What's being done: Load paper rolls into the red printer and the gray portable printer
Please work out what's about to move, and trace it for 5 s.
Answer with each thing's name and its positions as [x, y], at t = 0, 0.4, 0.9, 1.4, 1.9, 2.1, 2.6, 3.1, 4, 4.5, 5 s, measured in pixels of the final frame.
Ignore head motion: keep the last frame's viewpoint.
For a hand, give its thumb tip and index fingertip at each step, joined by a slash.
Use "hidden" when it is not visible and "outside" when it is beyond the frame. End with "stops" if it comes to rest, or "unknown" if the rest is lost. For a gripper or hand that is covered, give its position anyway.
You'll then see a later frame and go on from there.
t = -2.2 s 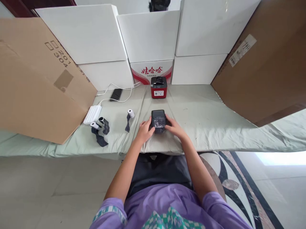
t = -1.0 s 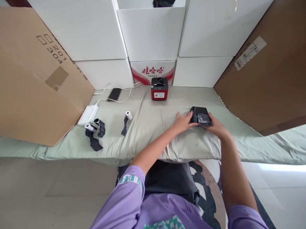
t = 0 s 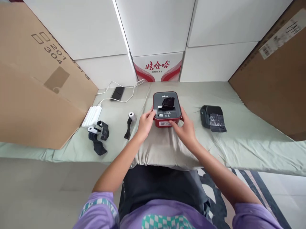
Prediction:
red printer: [167, 109] [167, 120] stops
black paper roll with white core: hidden hidden [167, 115] [167, 112] [168, 115] [166, 116] [100, 114] [109, 120] [118, 124] stops
black paper roll with wide dark core: [102, 125] [102, 125] [102, 125] [102, 125] [102, 125] [102, 125] [102, 125] [102, 125] [102, 125] [101, 118] [167, 116]
left hand: [156, 111]/[160, 109] [155, 122]/[155, 117] [155, 123]/[155, 117] [161, 116]/[163, 117] [162, 118]/[169, 115] [167, 119]/[168, 112] [108, 118]/[102, 113] [104, 124]/[111, 120] [95, 124]/[98, 114] [101, 120]/[105, 111] [167, 116]/[171, 113]
right hand: [170, 120]/[177, 104] [173, 129]/[178, 115] [179, 99]/[173, 100] [179, 101]/[174, 102] [179, 101]/[174, 103] [178, 101]/[174, 103] stops

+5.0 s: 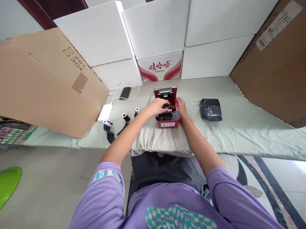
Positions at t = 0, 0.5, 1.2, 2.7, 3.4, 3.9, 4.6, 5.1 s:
gray portable printer: [210, 109] [210, 109] [210, 109] [210, 109] [177, 114] [167, 120] stops
red printer: [168, 114] [167, 113] [167, 112] [165, 86] stops
left hand: [168, 108]/[172, 106] [167, 104]/[171, 106] [158, 107]/[157, 99] unknown
right hand: [176, 96]/[174, 99] [180, 91]/[175, 91] [176, 106]/[173, 95] [166, 92]/[175, 81] [175, 120]/[192, 107] [171, 114]/[177, 107] [173, 116]/[175, 110] [174, 105]/[171, 101]

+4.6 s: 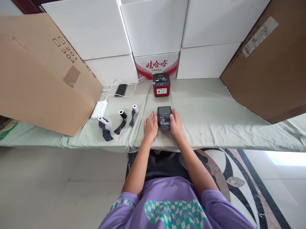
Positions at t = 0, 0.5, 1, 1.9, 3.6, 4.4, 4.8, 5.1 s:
white paper roll with dark tail: [103, 120] [103, 120] [103, 120] [103, 120] [103, 120] [102, 119] [128, 95] [166, 104]
black paper roll with white core: hidden hidden [164, 111] [163, 110] [99, 99] [110, 111] [114, 116] [114, 116]
right hand: [171, 114]/[172, 108] [172, 102]/[168, 99] [167, 113]/[165, 110] [166, 113]/[164, 110] [97, 103]/[97, 98] [101, 121]/[99, 121] [123, 97]/[126, 84] [163, 107]/[161, 103]

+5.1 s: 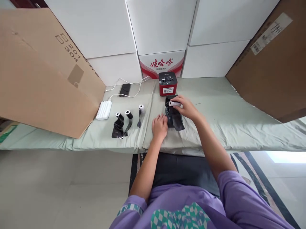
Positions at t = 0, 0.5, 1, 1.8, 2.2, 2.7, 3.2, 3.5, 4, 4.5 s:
gray portable printer: [173, 116] [173, 116] [175, 117] [175, 117] [203, 109] [210, 110] stops
red printer: [168, 83] [168, 83] [168, 83] [168, 83] [168, 83] [168, 83] [170, 91] [172, 109] stops
white paper roll with dark tail: [175, 104] [173, 111] hidden hidden hidden hidden hidden hidden hidden hidden
left hand: [165, 118]/[167, 116] [165, 117]/[166, 115] [165, 117]/[166, 115] [168, 119]/[168, 115] [198, 110]/[194, 106] [164, 85]/[161, 84] [161, 93]/[164, 92] [163, 111]/[166, 109] [162, 111]/[162, 105] [162, 111]/[163, 104]
right hand: [173, 106]/[170, 102] [171, 111]/[170, 111] [176, 106]/[174, 104] [181, 114]/[177, 114] [210, 110]/[205, 108] [200, 89]/[200, 86] [171, 103]/[178, 90] [174, 122]/[179, 108] [183, 94]/[181, 94] [183, 98]/[181, 96]

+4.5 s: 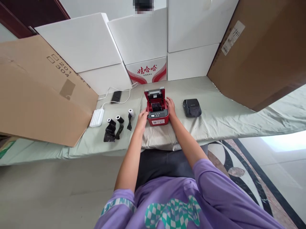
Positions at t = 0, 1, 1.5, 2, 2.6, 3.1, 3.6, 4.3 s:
black paper roll with white core: [120, 120] [120, 120] [120, 120] [120, 120] [119, 115] [148, 103] [160, 106] hidden
black paper roll with wide dark core: [156, 106] [157, 105] [95, 113] [98, 123] [101, 125] [103, 126] stops
left hand: [149, 113]/[150, 106] [155, 109]/[156, 104] [102, 111]/[95, 109] [102, 124]/[99, 117] [123, 117]/[123, 110] [149, 103]/[150, 99] [159, 107]/[160, 108] [149, 109]/[148, 99]
right hand: [167, 99]/[166, 97] [167, 97]/[167, 97] [166, 98]/[167, 97] [166, 98]/[166, 97] [166, 98]/[166, 98] [166, 98]/[166, 98] [166, 97]/[165, 95] [164, 106]/[164, 95]

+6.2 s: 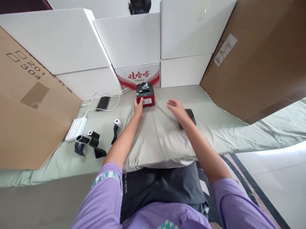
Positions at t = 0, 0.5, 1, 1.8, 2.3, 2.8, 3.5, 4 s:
gray portable printer: [190, 117] [190, 117] [190, 117] [152, 126] stops
red printer: [145, 94] [153, 91] [165, 89] stops
left hand: [143, 99]/[141, 97] [148, 94]/[149, 92] [164, 96]/[158, 93] [147, 136]/[146, 119] [146, 138]/[144, 122] stops
right hand: [165, 106]/[168, 102] [153, 97]/[158, 89] [171, 95]/[173, 92] [158, 112]/[154, 112] [155, 116]/[153, 113] [153, 117]/[153, 113] [154, 117]/[154, 112] [155, 118]/[155, 111]

